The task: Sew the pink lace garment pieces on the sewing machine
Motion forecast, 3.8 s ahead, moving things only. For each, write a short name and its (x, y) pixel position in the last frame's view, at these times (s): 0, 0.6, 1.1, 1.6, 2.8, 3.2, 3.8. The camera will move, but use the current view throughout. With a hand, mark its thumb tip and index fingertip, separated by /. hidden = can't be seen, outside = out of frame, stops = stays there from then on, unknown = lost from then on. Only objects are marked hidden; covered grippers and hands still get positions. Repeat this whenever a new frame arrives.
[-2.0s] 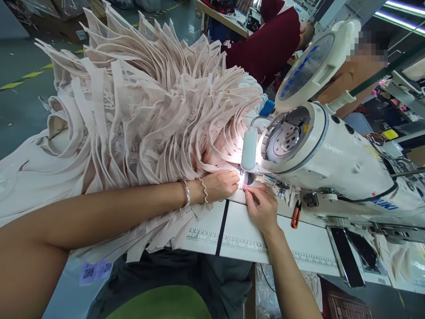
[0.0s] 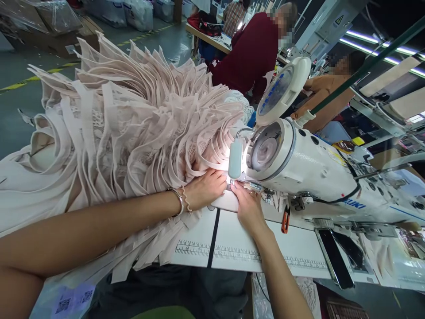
pink lace garment piece: (218, 165) (217, 161) (217, 160) (217, 160) (217, 151) (216, 155) hidden
left hand: (223, 189)/(220, 188) (226, 185)/(223, 181) (226, 186)/(228, 177) (224, 179)/(225, 180) (220, 166)/(225, 164) (217, 179)/(219, 186) (186, 232)/(167, 237)
right hand: (244, 200)/(229, 186) (245, 193)/(232, 187) (245, 196)/(233, 183) (244, 199)/(233, 182) (238, 191)/(233, 181) (232, 194)/(225, 188) (237, 212)/(228, 215)

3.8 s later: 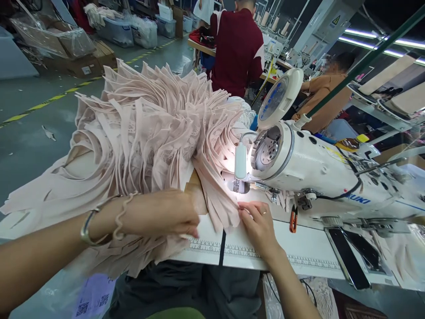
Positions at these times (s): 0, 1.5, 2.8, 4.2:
pink lace garment piece: (216, 195) (218, 179) (219, 203) (235, 198)
left hand: (199, 229)/(183, 234) (214, 195)/(217, 195) (205, 203)/(216, 200) unknown
right hand: (245, 211)/(236, 214) (270, 198)/(267, 197) (246, 201)/(242, 206) (256, 203)/(248, 203)

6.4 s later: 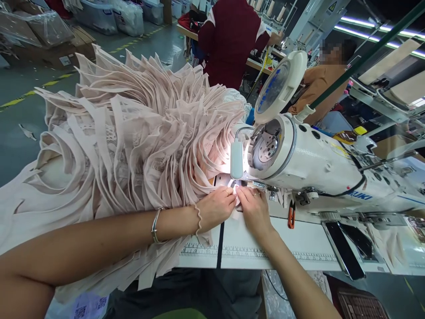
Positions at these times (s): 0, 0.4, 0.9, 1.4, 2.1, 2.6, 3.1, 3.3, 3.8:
pink lace garment piece: (226, 191) (231, 198) (231, 196) (229, 192) (229, 188) (224, 181) (223, 179) stops
right hand: (243, 196)/(234, 187) (245, 197)/(235, 184) (246, 198)/(235, 185) (245, 196)/(235, 183) (246, 195)/(234, 183) (246, 196)/(232, 189) (240, 196)/(235, 194) (236, 195)/(235, 200) (236, 194)/(234, 200)

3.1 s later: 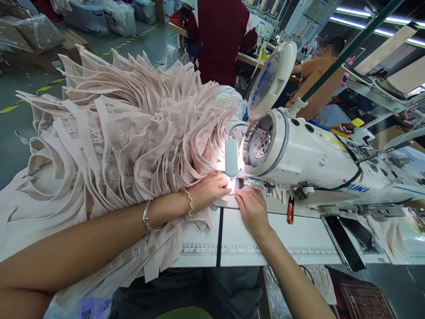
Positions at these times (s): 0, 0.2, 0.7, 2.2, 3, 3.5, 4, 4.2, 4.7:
pink lace garment piece: (220, 177) (220, 177) (219, 176) (218, 171) (217, 168) (219, 168) (217, 163) (216, 161) (215, 156)
right hand: (238, 194)/(233, 192) (234, 193)/(232, 198) (234, 192)/(232, 198) (243, 197)/(229, 196) (246, 194)/(231, 186) (248, 193)/(236, 181) (247, 190)/(235, 183) (247, 192)/(234, 182) (249, 193)/(234, 181)

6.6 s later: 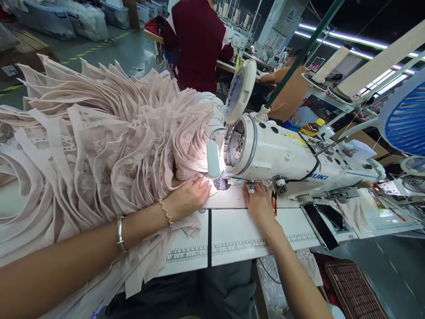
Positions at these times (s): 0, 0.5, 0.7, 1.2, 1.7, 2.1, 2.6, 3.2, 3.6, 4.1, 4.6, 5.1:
pink lace garment piece: (201, 182) (203, 186) (204, 187) (205, 188) (205, 186) (207, 189) (206, 186) (210, 193) (211, 192) (210, 189) (210, 186) (208, 182)
left hand: (203, 194)/(211, 191) (207, 198)/(214, 190) (211, 202)/(216, 193) (211, 205)/(217, 195) (210, 199)/(216, 193) (211, 207)/(223, 199) (213, 203)/(220, 196) (218, 201)/(220, 199) (218, 200)/(220, 197) (217, 197)/(220, 195) (217, 195)/(219, 193) (212, 191)/(211, 194)
right hand: (247, 190)/(244, 186) (233, 196)/(229, 197) (225, 199)/(224, 203) (226, 193)/(225, 200) (226, 191)/(224, 191) (224, 196)/(222, 196) (222, 201)/(218, 190) (228, 193)/(218, 185) (230, 193)/(219, 184) stops

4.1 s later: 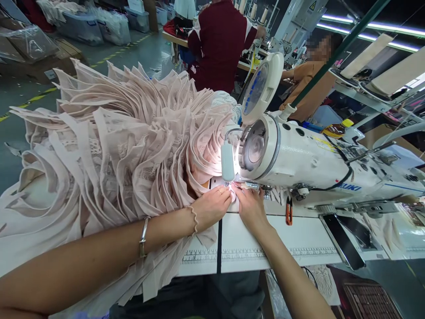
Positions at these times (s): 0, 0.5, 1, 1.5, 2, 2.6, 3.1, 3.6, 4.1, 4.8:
pink lace garment piece: (222, 191) (222, 188) (220, 183) (218, 181) (216, 182) (216, 182) (216, 181) (214, 177) (214, 176) (214, 171)
left hand: (229, 200)/(232, 198) (228, 198)/(230, 196) (224, 193)/(223, 196) (222, 193)/(225, 194) (221, 195)/(227, 192) (224, 199)/(223, 204) (225, 193)/(222, 198) (218, 196)/(225, 196) (216, 196)/(226, 195) (222, 188)/(226, 188)
right hand: (243, 197)/(231, 185) (243, 196)/(230, 184) (244, 196)/(229, 187) (243, 198)/(229, 190) (240, 197)/(232, 193) (236, 196)/(232, 202) (241, 201)/(231, 197) (241, 201)/(228, 203) (242, 201)/(228, 201) (244, 198)/(229, 189)

